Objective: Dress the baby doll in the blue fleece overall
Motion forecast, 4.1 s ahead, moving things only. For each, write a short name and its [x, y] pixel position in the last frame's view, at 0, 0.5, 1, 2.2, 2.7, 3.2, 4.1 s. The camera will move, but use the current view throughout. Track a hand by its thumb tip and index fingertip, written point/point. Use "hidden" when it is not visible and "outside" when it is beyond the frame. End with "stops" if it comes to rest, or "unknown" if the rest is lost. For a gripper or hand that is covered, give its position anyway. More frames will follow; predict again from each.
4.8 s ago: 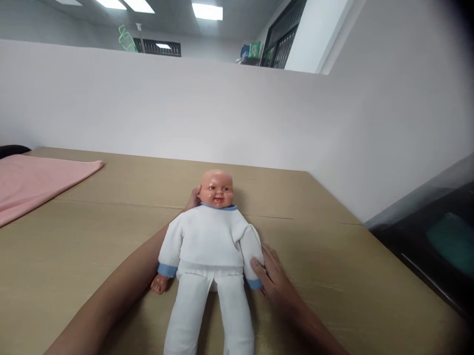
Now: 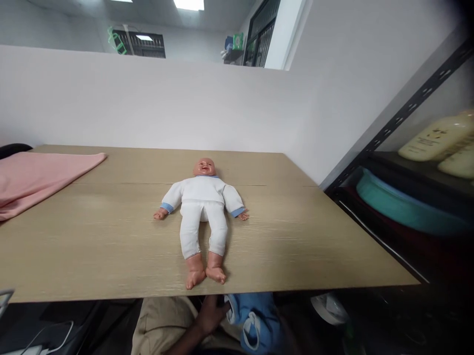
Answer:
blue fleece overall: [255, 322] [244, 321] hidden [197, 298] [214, 293] [213, 302] [206, 288]
left hand: [234, 305]/[231, 283] [227, 322]/[226, 307] unknown

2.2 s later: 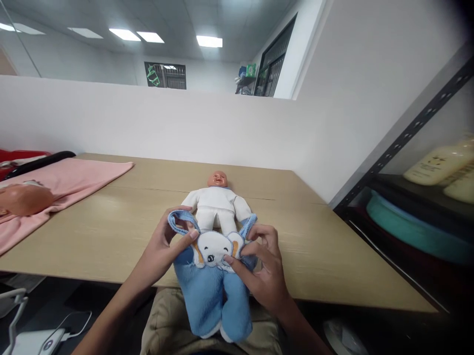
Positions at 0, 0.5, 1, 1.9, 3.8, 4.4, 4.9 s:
blue fleece overall: [216, 279] [230, 274] [229, 282] [221, 275] [219, 294] [219, 277] [217, 276]
left hand: [197, 229]/[190, 211] [220, 261]/[216, 215] [234, 260]/[230, 246] [212, 285]/[216, 263] [201, 311]/[212, 275] [199, 256]/[196, 251] [196, 259]/[199, 252]
right hand: [228, 253]/[241, 261] [241, 245]/[255, 258] [242, 241]/[258, 246] [228, 247]/[219, 239] [218, 301]/[208, 278] unknown

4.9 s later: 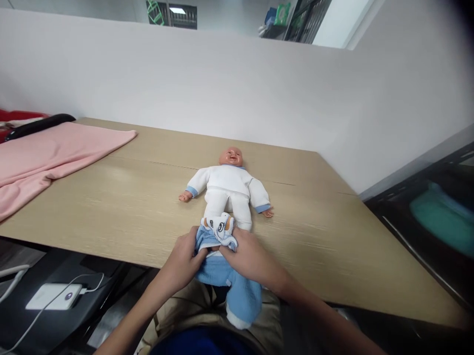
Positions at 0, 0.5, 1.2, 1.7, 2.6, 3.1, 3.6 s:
blue fleece overall: [227, 268] [228, 248] [229, 248] [229, 229] [235, 218] [235, 223] [234, 221]
left hand: [205, 246]/[207, 237] [212, 229]/[214, 209] [211, 238]/[213, 208] [206, 221]/[212, 218] [234, 199]/[234, 187] [236, 218]/[241, 210] [247, 184]/[245, 198]
right hand: [220, 243]/[210, 230] [227, 231]/[219, 215] [228, 236]/[214, 210] [227, 217]/[226, 215] [252, 206]/[239, 200] [254, 227]/[252, 230] [253, 201]/[239, 204]

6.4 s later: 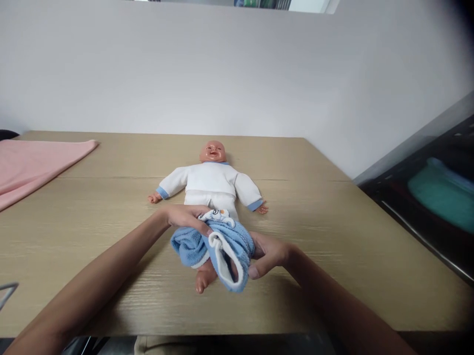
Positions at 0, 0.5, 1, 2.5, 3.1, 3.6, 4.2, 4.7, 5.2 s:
blue fleece overall: [218, 246] [215, 251] [216, 257] [228, 264] [226, 248] [228, 251] [224, 237] [219, 230] [214, 220]
left hand: [216, 241]/[215, 237] [215, 248]/[209, 244] [226, 257]/[219, 253] [235, 251]/[237, 233] [232, 241]/[236, 231] [217, 256]/[213, 230] [192, 232]/[194, 234] [189, 214]/[184, 214] [189, 202]/[187, 207]
right hand: [251, 287]/[232, 280] [234, 279]/[225, 272] [233, 260]/[232, 241] [247, 262]/[249, 248] [251, 248]/[248, 237] [261, 270]/[252, 243] [243, 210]/[242, 209] [235, 202]/[236, 205] [233, 199]/[233, 203]

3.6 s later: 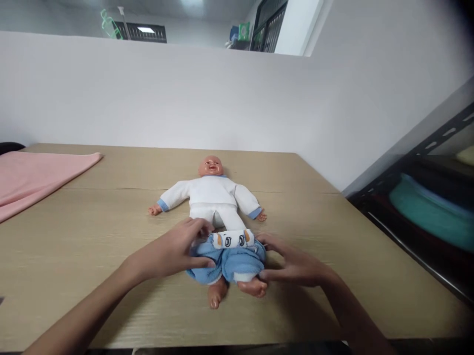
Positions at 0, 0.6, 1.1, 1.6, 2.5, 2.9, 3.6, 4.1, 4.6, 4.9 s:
baby doll in white clothes: [213, 204] [213, 204] [213, 204] [213, 204] [212, 217] [211, 219] [211, 221] [211, 210] [211, 212] [213, 217]
blue fleece overall: [226, 258] [222, 245] [217, 239] [212, 230] [213, 231] [212, 235] [211, 237] [213, 225] [213, 226] [215, 231]
left hand: [215, 263]/[212, 238] [192, 240]/[194, 242] [190, 223]/[184, 223] [189, 211]/[187, 216] [194, 199]/[182, 200] [191, 208]/[187, 210] [188, 209]/[187, 212] [186, 203]/[192, 204] [182, 197]/[189, 201] [187, 197]/[188, 203]
right hand: [257, 276]/[248, 251] [240, 219]/[238, 219] [232, 212]/[233, 215] [230, 209]/[230, 213] [224, 199]/[220, 194] [229, 208]/[230, 214] [234, 218]/[236, 219] [236, 206]/[223, 208] [240, 201]/[231, 204] [240, 201]/[235, 202]

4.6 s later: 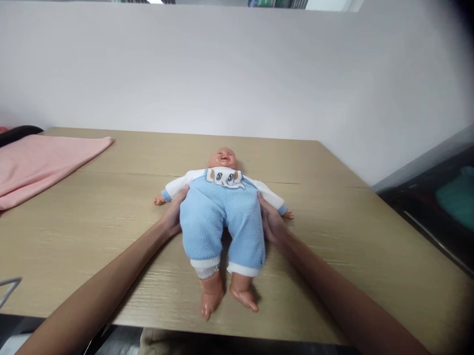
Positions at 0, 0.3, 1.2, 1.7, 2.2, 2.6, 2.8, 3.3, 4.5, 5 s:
blue fleece overall: [224, 216] [227, 221] [226, 221] [228, 224] [230, 225] [229, 228] [230, 225] [221, 224] [225, 225] [226, 225]
left hand: [192, 184]/[200, 188] [198, 184]/[199, 190] [215, 335]/[196, 263] [188, 277]/[186, 248] [201, 186]/[197, 189] [195, 186]/[194, 190] [196, 189]/[196, 193] [182, 183]/[185, 186] unknown
right hand: [255, 191]/[245, 194] [255, 191]/[249, 192] [220, 311]/[214, 251] [222, 314]/[226, 253] [199, 177]/[194, 173] [188, 186]/[177, 185] [189, 172]/[182, 169] [195, 174]/[189, 178] [206, 171]/[209, 168] [208, 173]/[212, 168]

